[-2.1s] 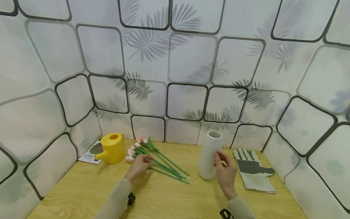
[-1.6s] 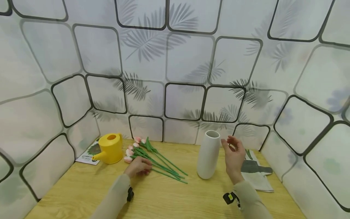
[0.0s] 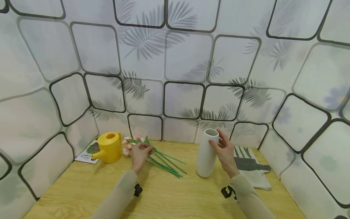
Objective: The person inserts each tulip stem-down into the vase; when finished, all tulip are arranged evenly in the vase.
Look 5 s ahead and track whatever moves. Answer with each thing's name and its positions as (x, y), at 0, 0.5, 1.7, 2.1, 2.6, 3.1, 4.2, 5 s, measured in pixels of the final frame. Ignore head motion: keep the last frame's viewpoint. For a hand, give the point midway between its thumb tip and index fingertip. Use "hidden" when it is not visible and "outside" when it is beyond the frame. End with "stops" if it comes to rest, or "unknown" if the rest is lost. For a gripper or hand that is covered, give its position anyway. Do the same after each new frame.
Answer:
pink tulip with green stem: (152, 150) (153, 138) (161, 114) (165, 109) (171, 103) (181, 102) (208, 110) (223, 118)
left hand: (152, 146) (152, 135) (161, 112) (164, 107) (170, 100) (183, 101) (209, 116) (217, 127)

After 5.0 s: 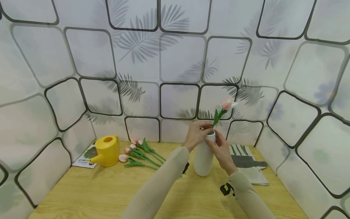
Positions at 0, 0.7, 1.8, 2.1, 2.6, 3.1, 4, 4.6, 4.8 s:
pink tulip with green stem: (218, 117) (216, 124) stops
left hand: (213, 126) (211, 127) (180, 131) (172, 133) (161, 139) (153, 146) (144, 160) (145, 163) (145, 163)

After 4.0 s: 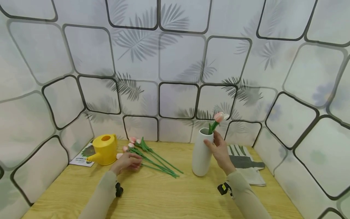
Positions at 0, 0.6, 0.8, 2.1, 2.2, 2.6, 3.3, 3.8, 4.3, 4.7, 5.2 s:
pale pink tulip with green stem: (144, 165) (144, 166) (144, 166) (145, 143) (146, 142) (148, 138) (153, 129) (161, 120) (165, 113) (165, 110) (167, 106)
left hand: (142, 159) (143, 162) (143, 162) (145, 138) (146, 138) (147, 135) (154, 127) (162, 118) (166, 111) (164, 106) (167, 102)

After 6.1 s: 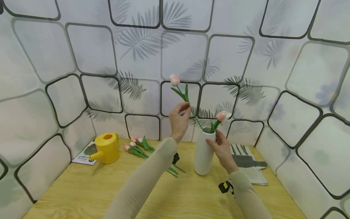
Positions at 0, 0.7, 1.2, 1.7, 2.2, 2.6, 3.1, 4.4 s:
pale pink tulip with green stem: (189, 106) (202, 110) (210, 115) (211, 116) (211, 122) stops
left hand: (191, 105) (204, 114) (209, 121) (210, 124) (209, 125) (207, 123) (194, 128) (156, 145)

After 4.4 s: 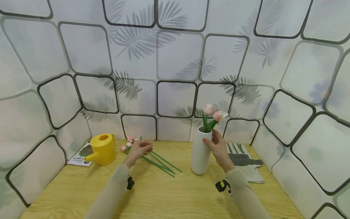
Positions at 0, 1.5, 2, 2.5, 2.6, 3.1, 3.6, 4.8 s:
deeper pink tulip with green stem: (145, 158) (144, 156) (144, 145) (149, 138) (150, 137) (155, 127) (158, 120) (182, 104)
left hand: (153, 145) (141, 151) (143, 141) (149, 132) (150, 131) (156, 122) (158, 114) (184, 102)

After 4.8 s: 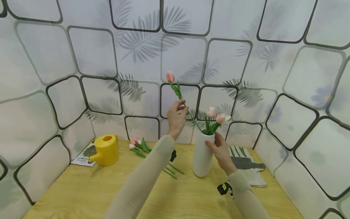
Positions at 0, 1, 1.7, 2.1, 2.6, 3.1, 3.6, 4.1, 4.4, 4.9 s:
deeper pink tulip with green stem: (185, 106) (202, 116) (206, 120) stops
left hand: (187, 105) (204, 122) (204, 126) (205, 125) (207, 128) (202, 129) (191, 135) (177, 140) (170, 145) (158, 150)

